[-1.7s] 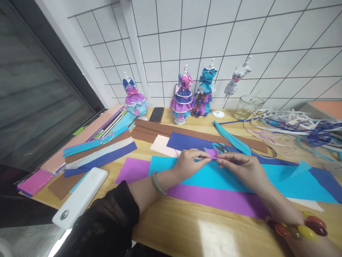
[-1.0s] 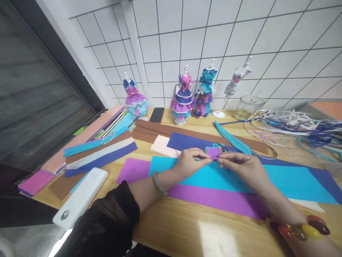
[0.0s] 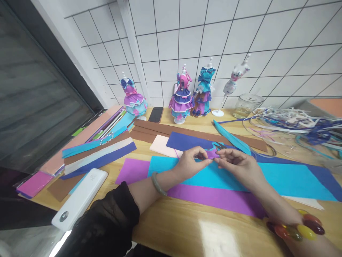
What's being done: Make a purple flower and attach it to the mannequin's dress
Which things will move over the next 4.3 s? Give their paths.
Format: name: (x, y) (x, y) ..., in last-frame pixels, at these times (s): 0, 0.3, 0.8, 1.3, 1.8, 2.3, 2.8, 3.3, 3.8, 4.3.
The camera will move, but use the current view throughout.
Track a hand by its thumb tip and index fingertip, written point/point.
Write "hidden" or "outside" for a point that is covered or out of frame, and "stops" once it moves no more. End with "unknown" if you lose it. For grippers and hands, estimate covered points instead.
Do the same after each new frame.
left hand: (213, 161)/(207, 160) (212, 160)/(207, 160) (212, 162)/(208, 145) (210, 157)/(208, 147) (214, 161)/(207, 145) (212, 159)/(207, 157) (212, 159)/(213, 158) stops
right hand: (216, 160)/(217, 154) (216, 158)/(219, 153) (217, 159)/(220, 151) (212, 164)/(214, 152) (216, 159)/(219, 149) (217, 158)/(225, 152) (215, 161)/(213, 155) (218, 161)/(214, 156) stops

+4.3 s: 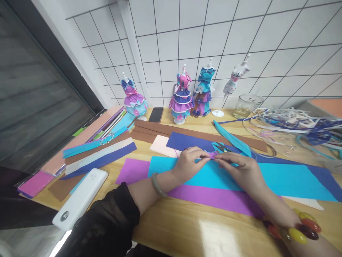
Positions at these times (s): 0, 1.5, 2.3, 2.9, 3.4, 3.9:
left hand: (210, 159)/(211, 158) (213, 160)/(211, 158) (212, 159)/(210, 158) (212, 160)/(209, 149) (213, 161)/(208, 144) (212, 160)/(207, 159)
right hand: (218, 161)/(213, 158) (219, 161)/(218, 158) (219, 160)/(218, 157) (218, 159)/(221, 153) (217, 159)/(218, 150) (218, 161)/(215, 159)

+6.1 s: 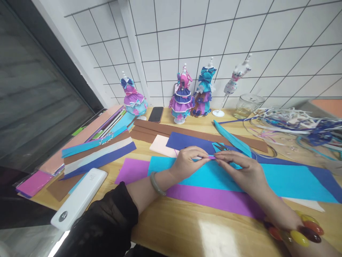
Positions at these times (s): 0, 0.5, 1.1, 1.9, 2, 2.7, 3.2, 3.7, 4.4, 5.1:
left hand: (211, 160)/(212, 159) (212, 161)/(212, 159) (212, 161)/(212, 160) (212, 160)/(210, 159) (212, 160)/(209, 157) (211, 163)/(211, 150) (210, 163)/(212, 149) (210, 160)/(208, 149) (211, 163)/(211, 161) (210, 162)/(211, 160)
right hand: (219, 162)/(215, 159) (218, 162)/(217, 161) (218, 163)/(216, 161) (218, 161)/(217, 159) (218, 161)/(216, 157) (216, 162)/(214, 153) (214, 164)/(210, 151) (217, 162)/(214, 149) (216, 163)/(213, 151) (216, 164)/(211, 151)

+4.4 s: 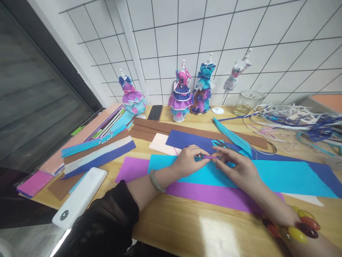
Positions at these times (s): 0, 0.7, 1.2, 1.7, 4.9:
small purple paper piece: (208, 157) (210, 157) (210, 157) (209, 151) (204, 143)
left hand: (211, 160)/(211, 158) (210, 159)/(211, 158) (208, 160)/(210, 160) (205, 155)/(206, 156) (202, 147)/(201, 147)

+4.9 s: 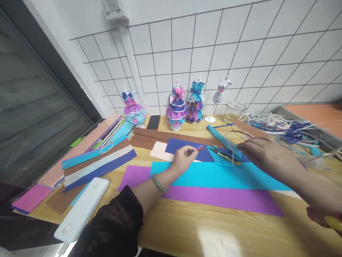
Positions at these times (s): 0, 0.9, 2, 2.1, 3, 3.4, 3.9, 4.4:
small purple paper piece: (199, 148) (198, 153) (203, 159) (202, 160) (199, 148) (209, 157) stops
thin white ribbon: hidden (208, 141) (203, 167) (203, 168) (211, 148) (209, 149) (203, 152) (202, 154)
left hand: (198, 152)/(198, 153) (196, 152)/(196, 152) (201, 158)/(200, 158) (201, 159)/(201, 158) (198, 151)/(197, 152) (206, 159)/(205, 160) (207, 162)/(207, 163) (207, 163)/(207, 164)

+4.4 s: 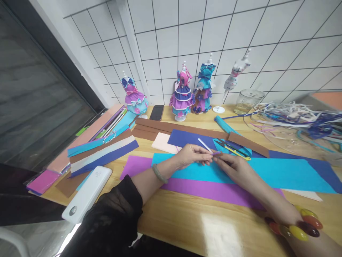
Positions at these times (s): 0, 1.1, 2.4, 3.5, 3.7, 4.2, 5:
thin white ribbon: (207, 147) (219, 144) (209, 147) (213, 149) stops
right hand: (214, 161)/(208, 162) (220, 154)/(217, 158) (217, 159)/(217, 164) (217, 160)/(215, 159) (218, 160)/(217, 160) (219, 158)/(212, 154) (214, 155)/(214, 160)

